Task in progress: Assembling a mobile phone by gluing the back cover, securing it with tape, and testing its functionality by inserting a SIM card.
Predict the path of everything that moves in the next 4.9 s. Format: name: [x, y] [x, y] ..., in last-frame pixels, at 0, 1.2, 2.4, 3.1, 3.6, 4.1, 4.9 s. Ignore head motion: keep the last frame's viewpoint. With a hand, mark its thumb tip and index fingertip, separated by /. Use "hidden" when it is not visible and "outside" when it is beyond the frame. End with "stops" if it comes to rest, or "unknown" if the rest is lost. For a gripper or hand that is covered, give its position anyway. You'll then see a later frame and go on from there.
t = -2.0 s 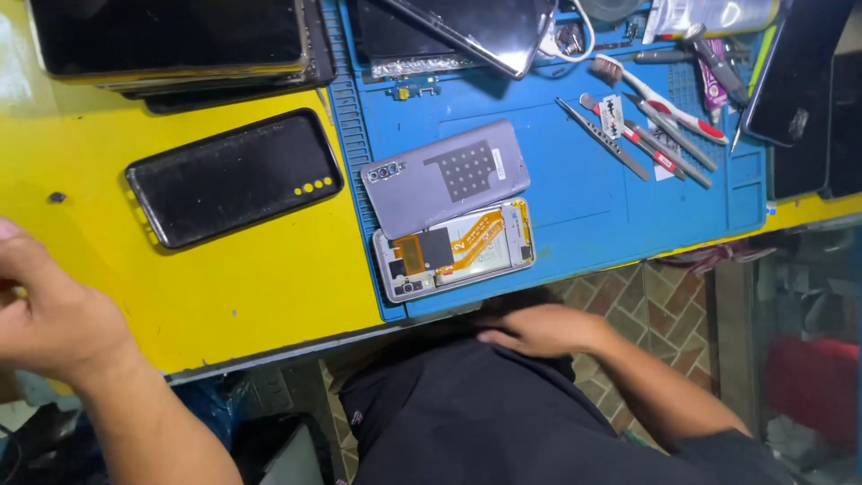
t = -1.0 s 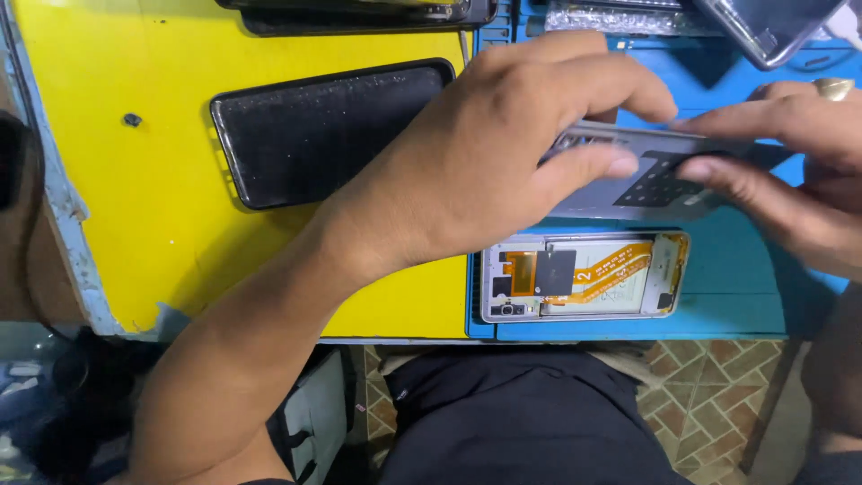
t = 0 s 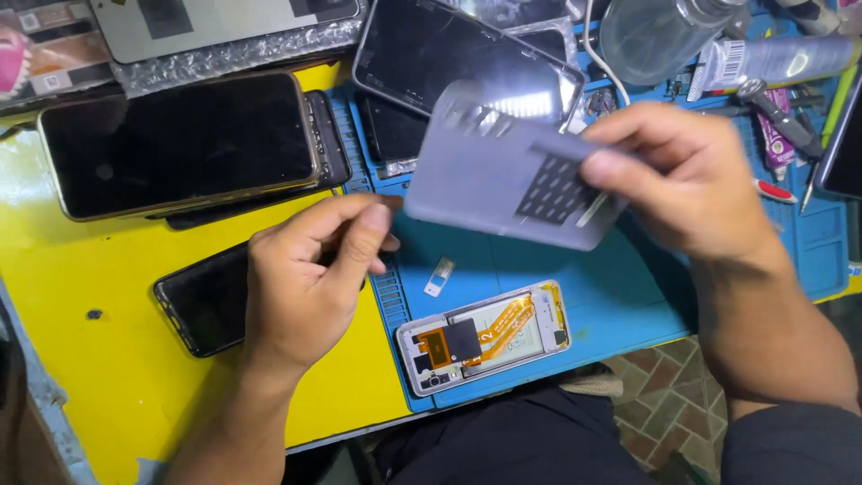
phone back cover: [512, 172] [587, 224] stops
opened phone body: [483, 338] [529, 327] [529, 327] [518, 321] [518, 321] [556, 312] [547, 316]
yellow glue tube: hidden hidden outside [638, 331] [701, 289] [705, 305] [701, 303]
black glue cap with pin: hidden hidden [823, 101] [520, 355] [601, 324] stops
left hand: [387, 224]/[398, 216] [515, 372]/[544, 287] [506, 368]/[518, 306] [520, 384]/[492, 348] [473, 310]/[471, 329] [481, 326]/[478, 340] [490, 309]/[487, 323]
right hand: [592, 168]/[579, 146] [668, 226]/[610, 192] outside [626, 357]/[643, 287] [689, 300]/[686, 258] [685, 313]/[685, 276] [678, 309]/[680, 274]

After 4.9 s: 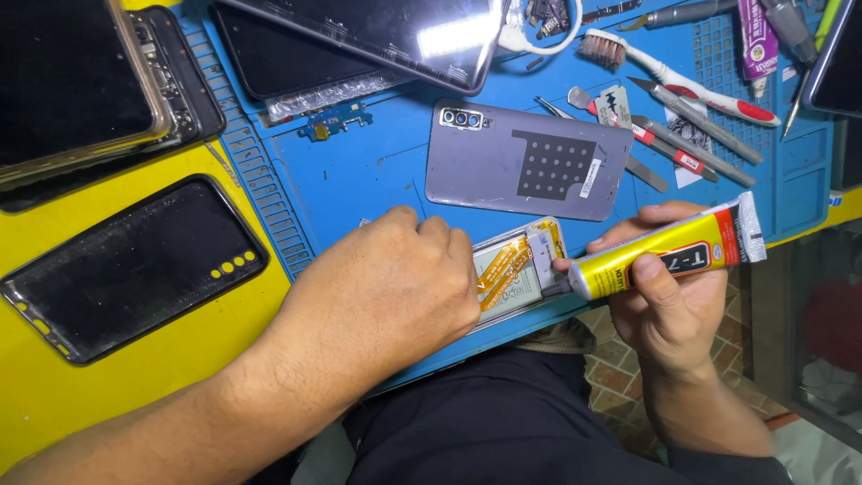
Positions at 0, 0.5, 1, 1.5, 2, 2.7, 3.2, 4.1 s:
opened phone body: [490, 280] [466, 287] stops
yellow glue tube: [665, 252] [633, 290] [528, 316] [530, 315] [521, 329] [524, 347] [712, 239] [588, 219]
black glue cap with pin: [556, 288] [513, 339] [444, 384] [446, 384] hidden hidden [609, 335] [565, 237]
left hand: [427, 276]/[426, 291] [422, 260]/[421, 272] [435, 243]/[427, 252] [399, 262]/[394, 271] [448, 213]/[440, 237] [595, 93]/[562, 113] outside/[268, 484] [210, 451]/[209, 423]
right hand: [639, 261]/[643, 219] [595, 310]/[600, 253] [497, 348]/[487, 292] [499, 344]/[488, 289] [487, 359]/[476, 301] [495, 374]/[486, 319] [695, 254]/[652, 196] [554, 213]/[542, 239]

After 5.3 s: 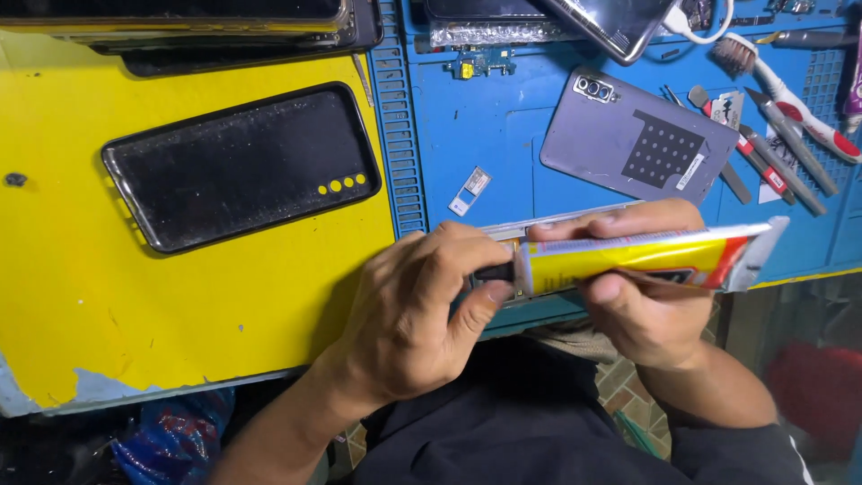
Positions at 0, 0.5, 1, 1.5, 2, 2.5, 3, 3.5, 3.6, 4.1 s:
yellow glue tube: [646, 261] [622, 230] [606, 236] [599, 248] [596, 265] [596, 289] [606, 300] [639, 297] [645, 297] [683, 296]
black glue cap with pin: [493, 272] [462, 267] [433, 262] stops
left hand: [504, 289]/[500, 256] [434, 264]/[451, 254] [425, 267]/[450, 240] [428, 265]/[454, 242] [428, 263]/[452, 238] [428, 261]/[454, 240] [429, 261]/[451, 244] [431, 256]/[442, 264] [433, 257]/[445, 259] [434, 247]/[452, 250]
right hand: [596, 288]/[603, 228] [570, 244]/[588, 207] [547, 236]/[560, 203] [540, 256]/[554, 221] [542, 280]/[549, 244] [535, 311]/[534, 274] [549, 319]/[542, 280] [576, 312]/[575, 276] [585, 311]/[580, 273] [613, 302]/[618, 271]

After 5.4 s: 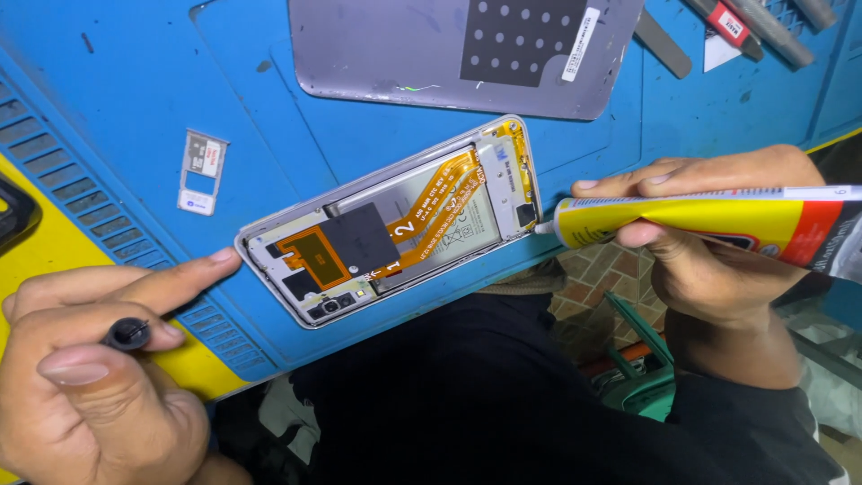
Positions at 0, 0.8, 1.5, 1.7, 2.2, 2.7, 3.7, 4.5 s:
yellow glue tube: [714, 226] [743, 175] [765, 85] [763, 66] [701, 81] [622, 105] [422, 173] [451, 273]
black glue cap with pin: [128, 334] [130, 328] [116, 328] [90, 331] [16, 351] outside outside hidden
left hand: [67, 351]/[165, 337] [62, 343]/[188, 344] [64, 335]/[174, 326] [58, 342]/[164, 335] [23, 345]/[203, 272] [60, 360]/[192, 319] [19, 382]/[162, 312] outside/[83, 440]
right hand: [622, 216]/[642, 199] [622, 181]/[650, 149] [630, 98]/[663, 61] [616, 90]/[661, 36] [558, 109]/[587, 67] [493, 134]/[512, 78] [359, 213]/[346, 157] [404, 327]/[358, 230]

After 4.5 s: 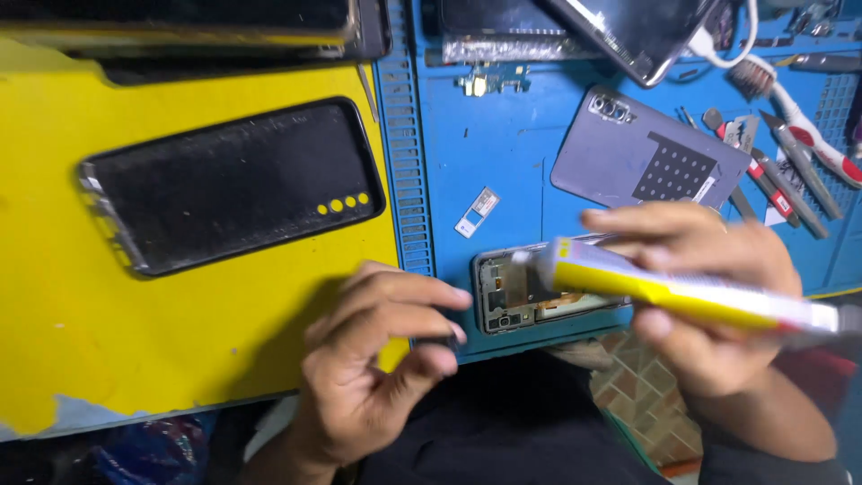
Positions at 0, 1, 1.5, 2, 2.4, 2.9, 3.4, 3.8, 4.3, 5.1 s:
phone back cover: [649, 155] [649, 155] [649, 155] [649, 155] [649, 155] [649, 155] [641, 175] [714, 222] [628, 266] [570, 285]
yellow glue tube: [687, 290] [622, 384] [648, 405] [640, 421] [652, 388] [817, 250] outside stops
black glue cap with pin: [444, 342] [735, 357] [757, 384] [758, 446] [737, 405] outside outside outside hidden hidden
left hand: [445, 363]/[456, 340] [617, 390]/[540, 397] [633, 400]/[552, 410] [631, 403]/[533, 416] [599, 376]/[558, 396] [759, 259]/[693, 249] [636, 176]/[682, 137] [860, 238]/[775, 270] [561, 349]/[558, 326] [481, 323]/[488, 313]
right hand: [646, 316]/[641, 260] [686, 321]/[658, 298] [692, 342]/[668, 320] [631, 398]/[636, 357] [654, 356]/[684, 349] [830, 252]/[785, 251] outside [765, 324]/[795, 235] [652, 322]/[654, 252] [597, 336]/[581, 280]

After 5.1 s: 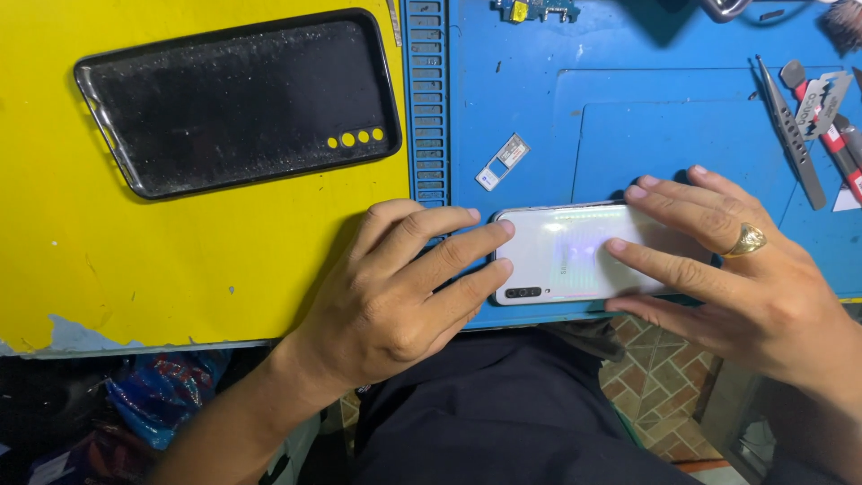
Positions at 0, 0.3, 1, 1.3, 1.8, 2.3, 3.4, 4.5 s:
phone back cover: [599, 252] [596, 252] [593, 249] [608, 244] [609, 249] [609, 246] [636, 249] [604, 255]
left hand: [499, 275]/[507, 264] [499, 273]/[500, 265] [526, 287]/[508, 262] [534, 290]/[539, 255] [550, 295]/[557, 252] [597, 294]/[585, 265] [644, 285]/[647, 214] [527, 303]/[530, 232]
right hand: [622, 308]/[614, 242] [619, 306]/[610, 241] [610, 308]/[606, 236] [700, 259]/[702, 228] [717, 273]/[712, 254] [677, 288]/[712, 266] [671, 288]/[712, 220] [643, 290]/[658, 233]

